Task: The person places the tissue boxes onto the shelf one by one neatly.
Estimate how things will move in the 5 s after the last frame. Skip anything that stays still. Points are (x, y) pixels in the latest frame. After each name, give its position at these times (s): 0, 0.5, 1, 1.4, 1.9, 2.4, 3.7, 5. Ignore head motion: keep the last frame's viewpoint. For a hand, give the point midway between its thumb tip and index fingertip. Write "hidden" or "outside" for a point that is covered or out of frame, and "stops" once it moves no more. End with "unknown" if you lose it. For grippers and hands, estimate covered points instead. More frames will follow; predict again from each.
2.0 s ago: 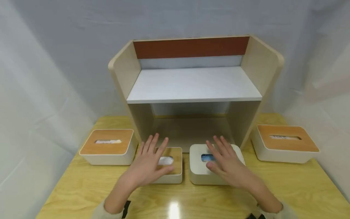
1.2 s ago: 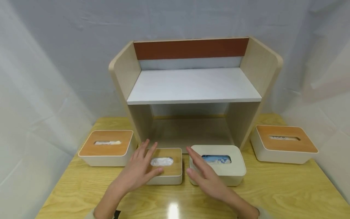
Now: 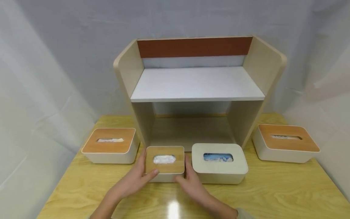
small white tissue box with bamboo lid: (165, 164) (165, 162) (165, 155) (165, 153) (165, 151) (165, 149) (166, 136) (166, 130)
left hand: (148, 155) (148, 157) (150, 151) (149, 150) (149, 147) (148, 147) (149, 146) (151, 141)
right hand: (175, 162) (174, 160) (174, 152) (174, 152) (174, 154) (174, 161) (174, 144) (172, 139)

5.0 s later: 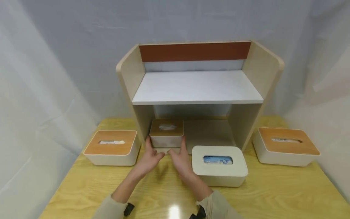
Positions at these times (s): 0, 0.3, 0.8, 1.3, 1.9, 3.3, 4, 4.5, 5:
cream tissue box with blue tissue pack: (219, 165) (219, 165) (219, 165) (219, 165) (219, 165) (219, 165) (219, 165) (216, 160) (214, 153)
left hand: (151, 143) (153, 142) (164, 146) (173, 148) (181, 151) (191, 158) (194, 158) (192, 157) (192, 152)
right hand: (173, 141) (173, 142) (184, 142) (202, 146) (217, 151) (234, 159) (232, 159) (228, 158) (226, 151)

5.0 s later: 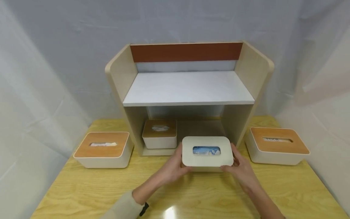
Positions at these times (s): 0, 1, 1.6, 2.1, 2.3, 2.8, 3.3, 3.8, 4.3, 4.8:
cream tissue box with blue tissue pack: (207, 154) (207, 152) (206, 144) (205, 140) (205, 138) (205, 134) stops
left hand: (185, 153) (182, 156) (182, 149) (181, 144) (181, 143) (182, 140) (182, 140) (182, 141) (181, 143) (173, 147)
right hand: (219, 152) (222, 159) (222, 149) (221, 146) (220, 145) (219, 141) (219, 141) (219, 143) (219, 142) (211, 143)

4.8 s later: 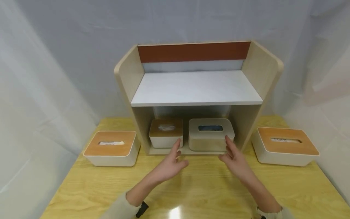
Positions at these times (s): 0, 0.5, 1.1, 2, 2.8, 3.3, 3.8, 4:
left hand: (179, 147) (161, 152) (131, 147) (94, 145) (87, 144) (92, 143) stops
right hand: (217, 143) (202, 146) (180, 151) (151, 155) (141, 152) (139, 151) (137, 154) (135, 156)

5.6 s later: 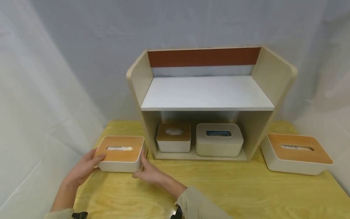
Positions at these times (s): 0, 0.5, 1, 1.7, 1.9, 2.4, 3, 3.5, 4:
large white tissue box with orange wooden lid: (120, 153) (119, 158) (122, 166) (136, 162) (141, 159) (153, 151) (165, 136) (173, 117) (177, 105)
left hand: (101, 149) (100, 156) (104, 166) (113, 164) (118, 161) (127, 152) (134, 136) (141, 115) (145, 102)
right hand: (135, 160) (137, 163) (142, 170) (157, 169) (164, 165) (177, 156) (192, 142) (201, 122) (205, 108)

